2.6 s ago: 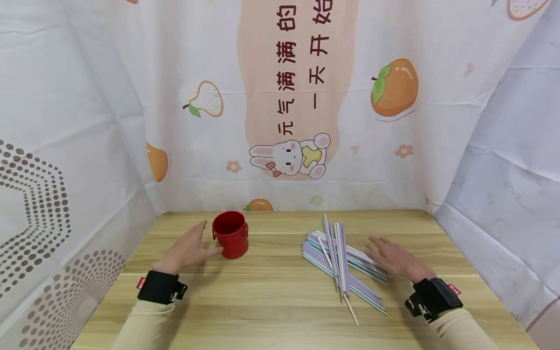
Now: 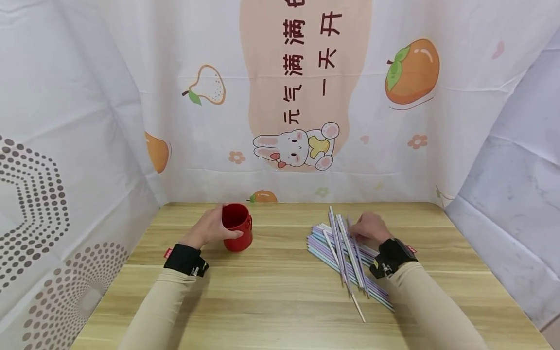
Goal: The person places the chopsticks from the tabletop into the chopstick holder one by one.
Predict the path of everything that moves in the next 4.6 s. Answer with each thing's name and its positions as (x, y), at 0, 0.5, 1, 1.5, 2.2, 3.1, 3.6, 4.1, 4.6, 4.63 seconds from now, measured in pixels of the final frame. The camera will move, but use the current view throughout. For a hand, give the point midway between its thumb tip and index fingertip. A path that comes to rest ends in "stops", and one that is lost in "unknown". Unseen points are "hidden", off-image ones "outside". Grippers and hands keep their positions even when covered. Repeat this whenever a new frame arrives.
purple chopstick: (356, 254) (338, 216) (310, 185) (268, 171) (248, 197) (248, 205) stops
right hand: (360, 235) (342, 195) (320, 169) (280, 161) (255, 189) (254, 200) (269, 201) (334, 206) (359, 234) (359, 235)

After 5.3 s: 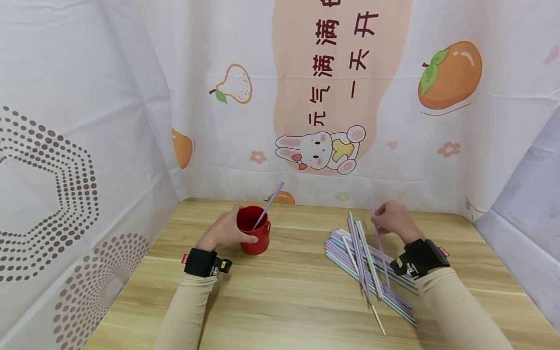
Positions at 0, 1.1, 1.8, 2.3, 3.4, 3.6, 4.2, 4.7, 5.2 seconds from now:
purple chopstick: (380, 241) (269, 194) (264, 206) stops
white chopstick: hidden hidden hidden hidden (370, 257) (373, 258) (376, 257) (379, 252) (358, 213)
right hand: (380, 222) (291, 180) (275, 206) (279, 208) (380, 240) (378, 244) (378, 243) (379, 239) (362, 198)

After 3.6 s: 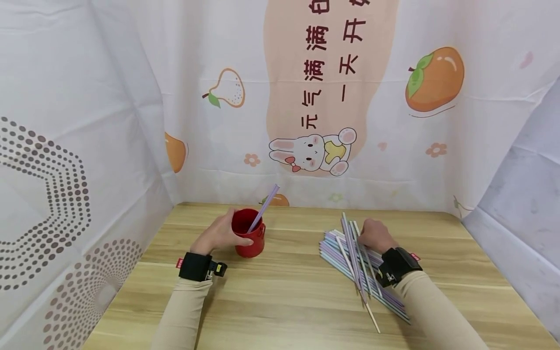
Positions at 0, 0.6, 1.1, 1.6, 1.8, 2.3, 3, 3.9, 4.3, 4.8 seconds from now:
white chopstick: (367, 258) (369, 256) (372, 251) (351, 213) (338, 199) (299, 184) (278, 189) (261, 199) (257, 203) (257, 204)
right hand: (371, 243) (371, 242) (371, 238) (355, 199) (345, 188) (313, 171) (288, 179) (265, 195) (260, 201) (261, 203)

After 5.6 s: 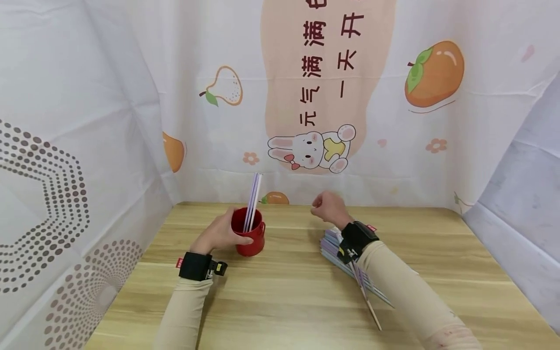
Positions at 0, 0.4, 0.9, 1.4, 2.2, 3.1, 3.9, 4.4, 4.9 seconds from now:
pale green chopstick: hidden hidden (363, 257) (364, 254) (321, 214) (271, 176) (262, 197) (259, 203) (257, 203)
right hand: (319, 210) (355, 225) (367, 237) (367, 236) (325, 197) (279, 160) (267, 192) (265, 203) (274, 195)

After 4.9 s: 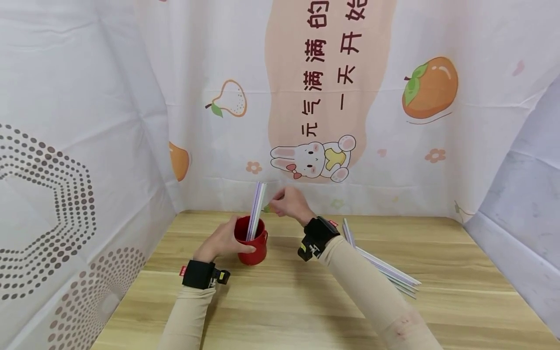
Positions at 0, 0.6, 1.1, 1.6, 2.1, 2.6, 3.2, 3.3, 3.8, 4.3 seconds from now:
purple chopstick: hidden hidden hidden (360, 262) (365, 254) (335, 205) (286, 190) (284, 191) (274, 197) (262, 209)
right hand: (276, 203) (357, 197) (370, 224) (367, 250) (370, 241) (343, 195) (295, 182) (292, 183) (279, 190) (268, 206)

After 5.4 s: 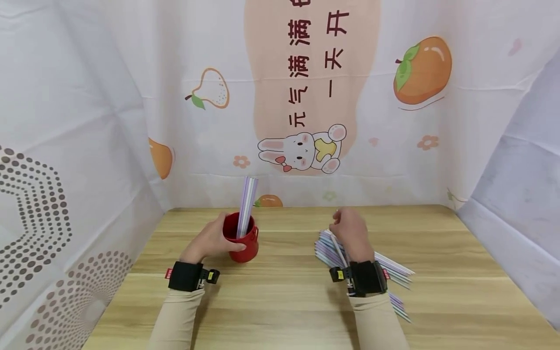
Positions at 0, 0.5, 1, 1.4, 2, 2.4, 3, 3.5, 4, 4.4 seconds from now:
pale green chopstick: hidden (347, 247) (349, 246) (348, 215) (311, 187) (266, 190) (257, 201) (254, 205) stops
right hand: (340, 225) (358, 244) (359, 246) (355, 227) (312, 194) (268, 196) (258, 216) (256, 222) (256, 221) (270, 212)

